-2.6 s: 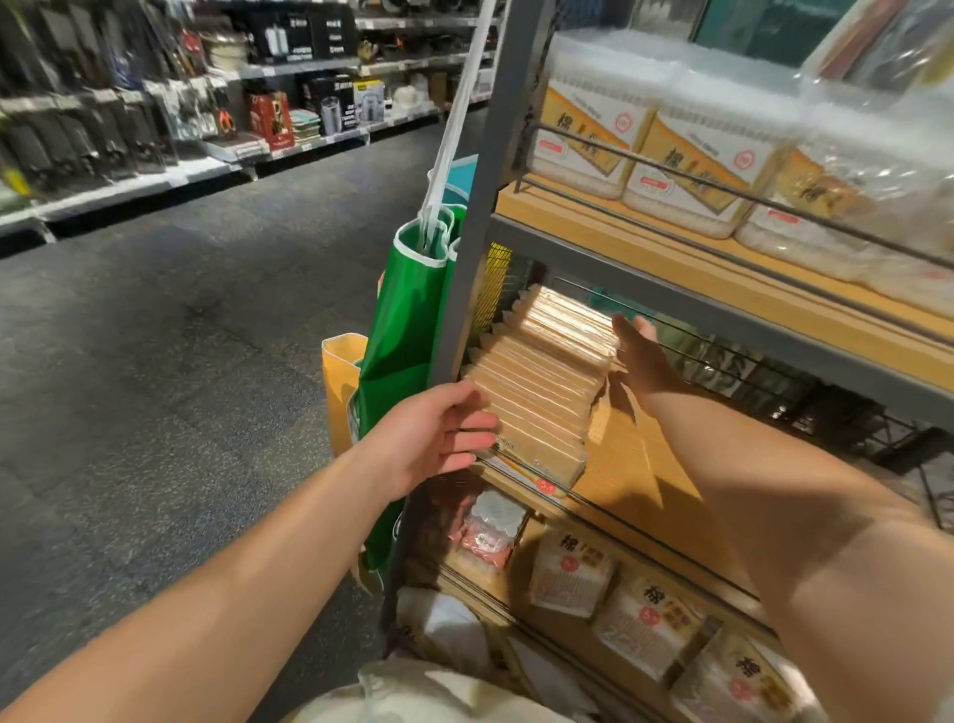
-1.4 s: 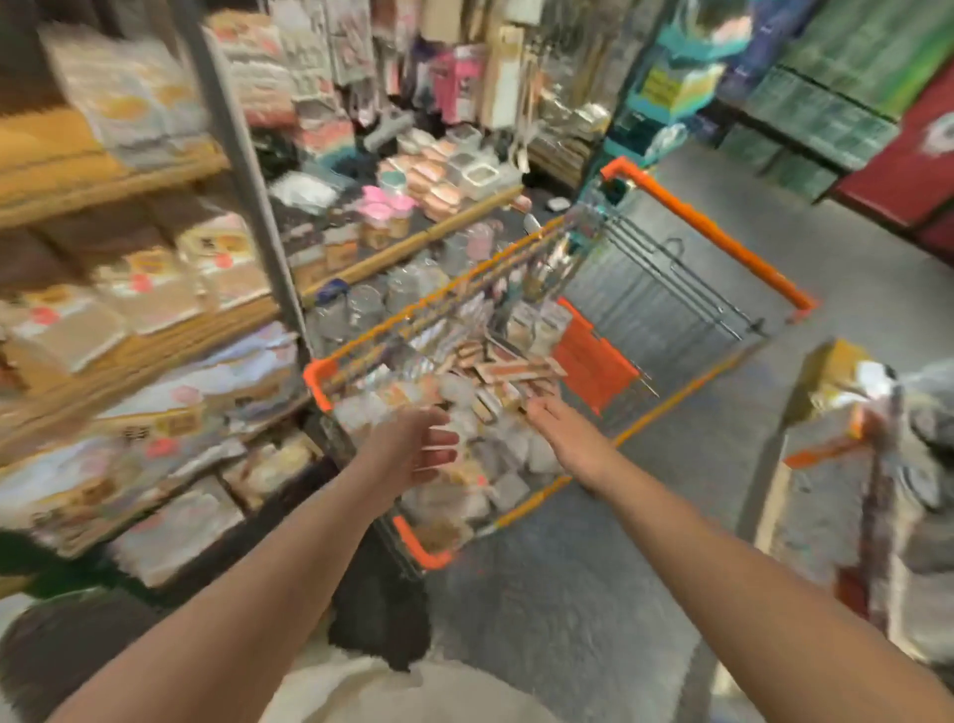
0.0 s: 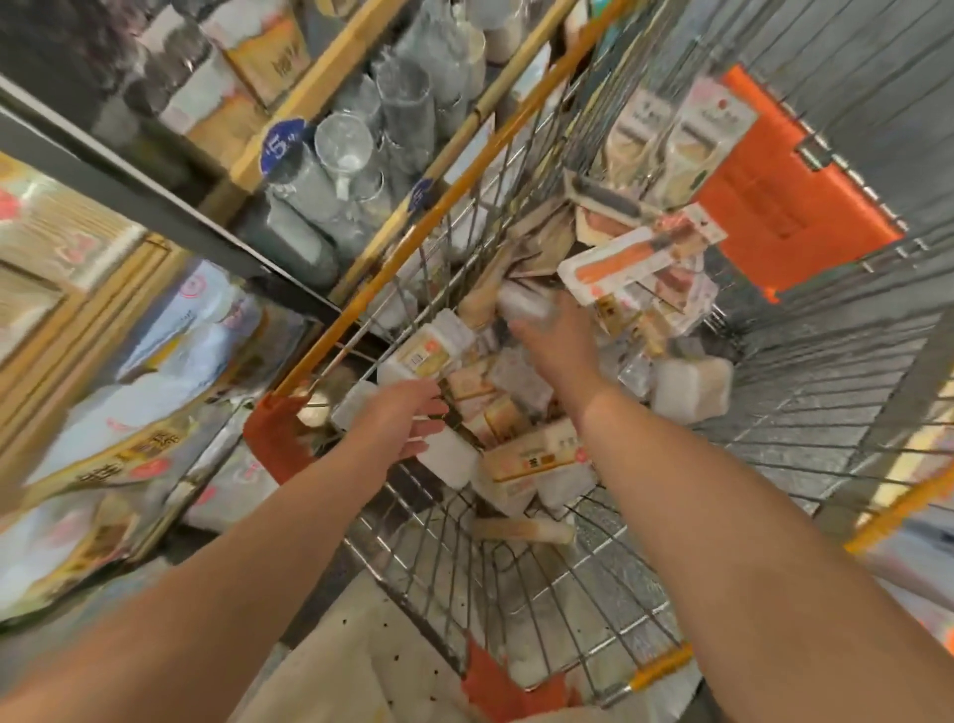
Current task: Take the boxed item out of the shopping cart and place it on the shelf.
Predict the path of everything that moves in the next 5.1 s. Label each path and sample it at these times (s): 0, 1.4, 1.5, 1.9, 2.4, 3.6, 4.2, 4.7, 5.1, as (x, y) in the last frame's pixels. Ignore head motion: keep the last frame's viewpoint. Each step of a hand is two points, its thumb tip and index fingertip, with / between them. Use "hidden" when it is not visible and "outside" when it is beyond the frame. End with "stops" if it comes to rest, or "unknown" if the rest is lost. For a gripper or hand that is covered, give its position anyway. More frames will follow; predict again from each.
small clear plastic box with label: hidden (466, 391) (464, 381) (463, 400) hidden (482, 426) (486, 416) (475, 359) (245, 625)
small clear plastic box with label: (525, 304) (515, 371) (526, 368) (527, 403) (505, 411) (502, 411) (503, 402) (521, 344) (325, 583)
small clear plastic box with label: hidden hidden hidden (611, 373) (611, 373) (595, 380) (589, 391) (633, 335) hidden
left hand: (437, 384)/(443, 393) (454, 392)/(456, 369) (450, 379)/(454, 360) (474, 362)/(478, 360) (484, 390)/(482, 382) (504, 418)/(478, 384) (503, 408)/(477, 377) (526, 368)/(470, 310) (343, 706)/(255, 522)
right hand: (513, 316)/(555, 293) (526, 365)/(541, 375) (550, 367)/(546, 367) (553, 379)/(544, 379) (506, 453)/(527, 377) (600, 357)/(599, 386) (602, 404)/(604, 389) (693, 361)/(685, 332) unknown

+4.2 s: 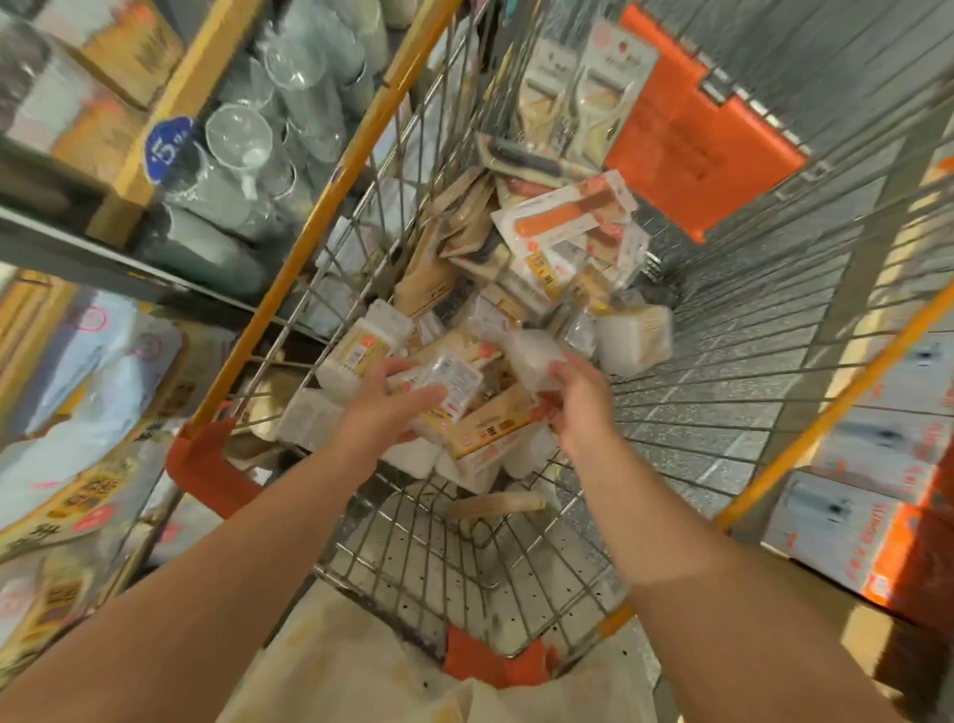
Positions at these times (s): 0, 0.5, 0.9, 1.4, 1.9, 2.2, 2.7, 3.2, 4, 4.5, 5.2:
small clear plastic box with label: (432, 402) (388, 355) (113, 720) hidden hidden hidden hidden hidden hidden hidden hidden
small clear plastic box with label: (447, 386) (432, 332) (186, 669) hidden hidden hidden hidden hidden hidden hidden hidden
small clear plastic box with label: (534, 359) (529, 307) hidden hidden hidden hidden hidden hidden hidden hidden hidden
left hand: (446, 392)/(417, 365) (437, 355)/(377, 302) outside/(126, 580) unknown
right hand: (548, 370)/(548, 355) (589, 323)/(573, 295) unknown

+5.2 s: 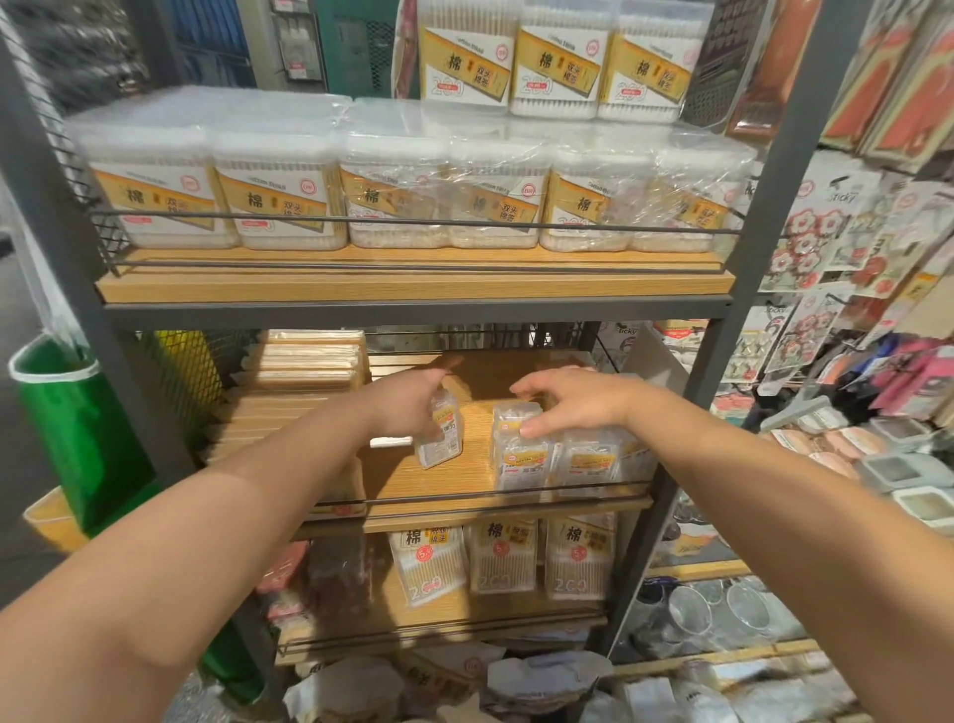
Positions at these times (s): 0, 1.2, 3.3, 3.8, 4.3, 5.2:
small clear plastic box with label: (438, 431) (531, 400) stops
left hand: (440, 435)/(453, 373) (483, 373)/(512, 381) unknown
right hand: (513, 432)/(509, 387) (600, 345)/(588, 394) (643, 450)/(625, 442) (657, 490)/(642, 471) (665, 466)/(627, 475) (621, 483)/(633, 472)

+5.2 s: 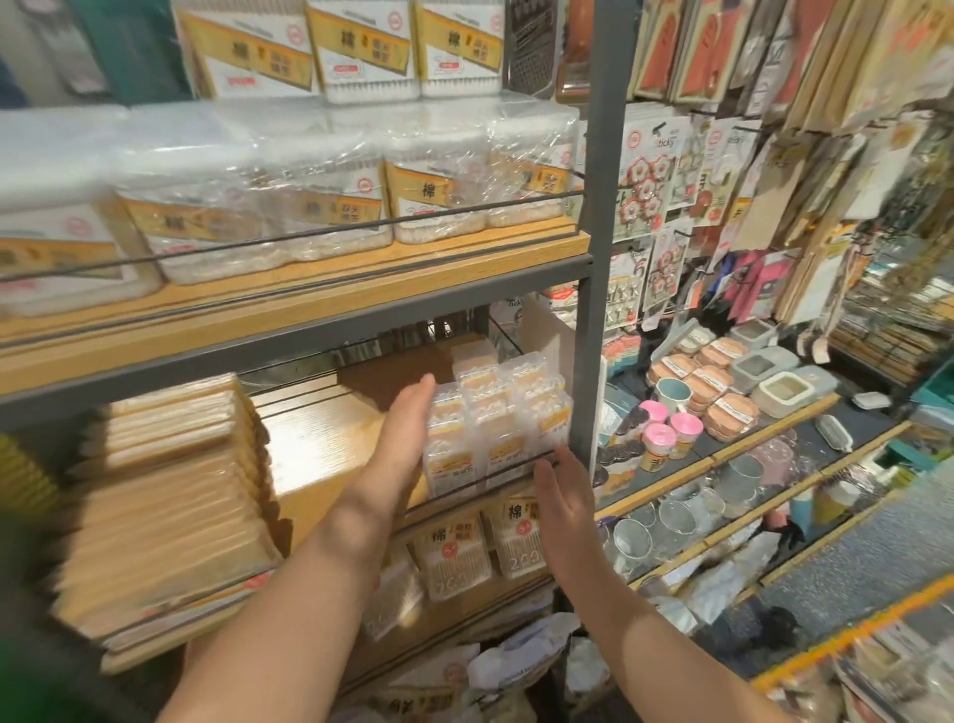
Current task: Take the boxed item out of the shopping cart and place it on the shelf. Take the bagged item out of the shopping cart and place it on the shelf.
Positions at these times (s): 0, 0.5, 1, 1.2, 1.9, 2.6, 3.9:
left hand: (433, 370)/(440, 386) (485, 528)/(490, 508) outside outside outside outside outside
right hand: (539, 456)/(550, 438) (595, 615)/(622, 589) outside outside outside outside outside

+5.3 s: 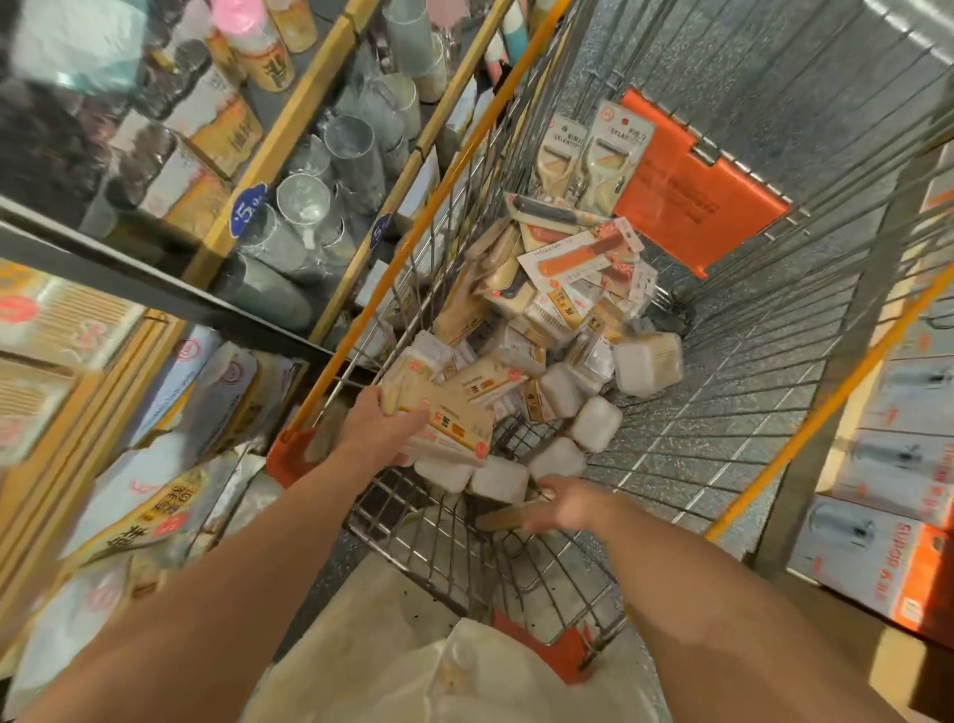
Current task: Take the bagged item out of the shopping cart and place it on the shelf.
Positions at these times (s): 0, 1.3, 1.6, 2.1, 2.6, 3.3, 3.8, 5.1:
flat bag of toothpicks: (514, 516) (616, 485) (236, 676) outside hidden outside outside outside
flat bag of toothpicks: (443, 417) (307, 500) outside outside outside outside outside outside
flat bag of toothpicks: (434, 434) (306, 648) outside hidden hidden outside outside hidden
left hand: (429, 405)/(402, 393) (237, 587)/(238, 541) outside unknown
right hand: (519, 524)/(538, 482) (693, 411)/(659, 433) (258, 568)/(265, 608) unknown

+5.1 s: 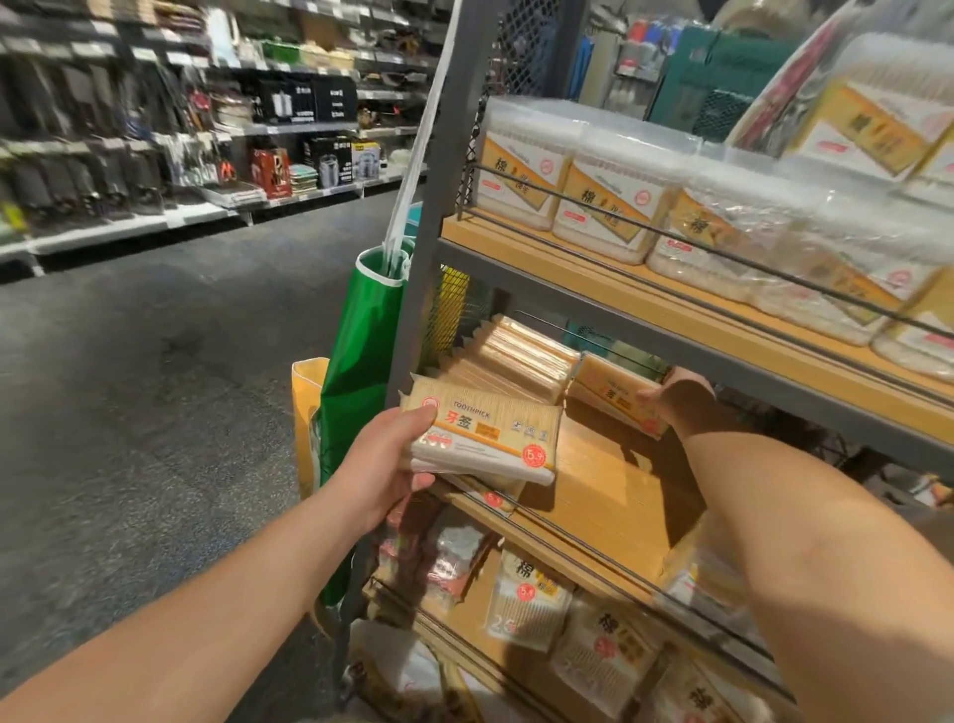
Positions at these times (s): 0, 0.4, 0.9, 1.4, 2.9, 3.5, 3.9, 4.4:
flat bag of toothpicks: (619, 395) (620, 391) (620, 368) stops
flat bag of toothpicks: (483, 429) (500, 440) (526, 438) (517, 423) (620, 395) (615, 382) stops
flat bag of toothpicks: (480, 449) (494, 460) (504, 462) (477, 446) (504, 425) (624, 437) (611, 417) (607, 408)
left hand: (437, 409)/(452, 421) (456, 413)/(467, 423) (480, 404)/(480, 412) (438, 382)/(449, 404) (462, 387)/(462, 389) (530, 401)/(527, 391) (509, 402)/(511, 406) (511, 413)/(517, 431)
right hand: (634, 393)/(658, 391) (626, 370)/(637, 377) (557, 431)/(548, 426) (553, 415)/(557, 417) (647, 379)/(651, 390) (642, 423)/(642, 409) (624, 419)/(636, 416) (621, 407)/(638, 396)

